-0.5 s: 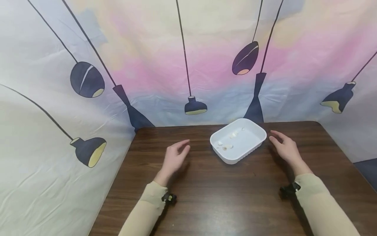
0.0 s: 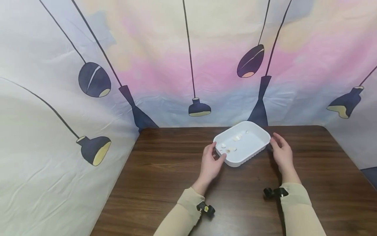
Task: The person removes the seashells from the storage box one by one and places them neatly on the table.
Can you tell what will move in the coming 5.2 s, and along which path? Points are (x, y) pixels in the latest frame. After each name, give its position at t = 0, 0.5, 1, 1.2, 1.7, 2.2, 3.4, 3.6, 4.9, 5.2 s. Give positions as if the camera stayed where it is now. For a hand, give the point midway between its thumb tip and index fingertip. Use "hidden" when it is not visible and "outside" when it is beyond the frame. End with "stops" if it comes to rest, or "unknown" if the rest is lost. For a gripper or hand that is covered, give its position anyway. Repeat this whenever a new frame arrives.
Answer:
white plastic storage box: (242, 143) (242, 143) (241, 143) (239, 143) (234, 143) (228, 144) stops
left hand: (216, 148) (218, 152) (215, 151) (211, 149) (203, 145) (197, 144) (227, 143) stops
right hand: (270, 135) (272, 137) (268, 138) (266, 139) (257, 144) (248, 147) (247, 150) stops

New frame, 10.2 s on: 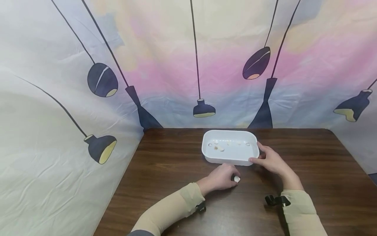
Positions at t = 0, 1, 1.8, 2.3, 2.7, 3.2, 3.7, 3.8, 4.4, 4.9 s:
left hand: (234, 181) (234, 181) (234, 181) (230, 154) (225, 144) (222, 144) (223, 146) (223, 146) (225, 146) (227, 148)

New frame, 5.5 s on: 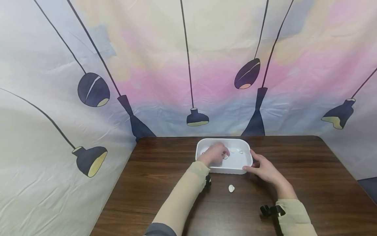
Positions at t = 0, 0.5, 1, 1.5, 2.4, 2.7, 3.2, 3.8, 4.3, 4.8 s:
small white seashell: (226, 156) (225, 155) (225, 156) (224, 155) (224, 162) (224, 169) (225, 177) (226, 186) stops
left hand: (222, 156) (222, 157) (222, 158) (221, 156) (223, 164) (222, 171) (222, 179) (223, 189) stops

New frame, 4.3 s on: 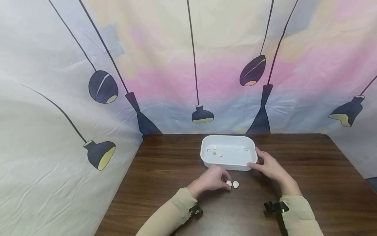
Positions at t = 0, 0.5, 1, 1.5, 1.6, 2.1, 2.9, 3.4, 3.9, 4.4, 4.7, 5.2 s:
left hand: (226, 187) (226, 185) (226, 186) (226, 187) (226, 187) (226, 186) (226, 185) (223, 167) (229, 151) (235, 149) stops

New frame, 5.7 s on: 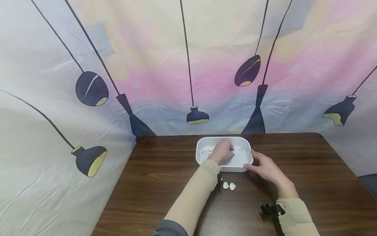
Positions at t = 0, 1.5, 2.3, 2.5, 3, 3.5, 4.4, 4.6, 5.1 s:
small white seashell: (233, 152) (230, 152) (228, 150) (227, 149) (223, 149) (219, 155) (219, 178) (220, 180) (218, 182)
left hand: (229, 154) (226, 153) (225, 151) (224, 150) (220, 149) (216, 156) (215, 180) (216, 183) (215, 185)

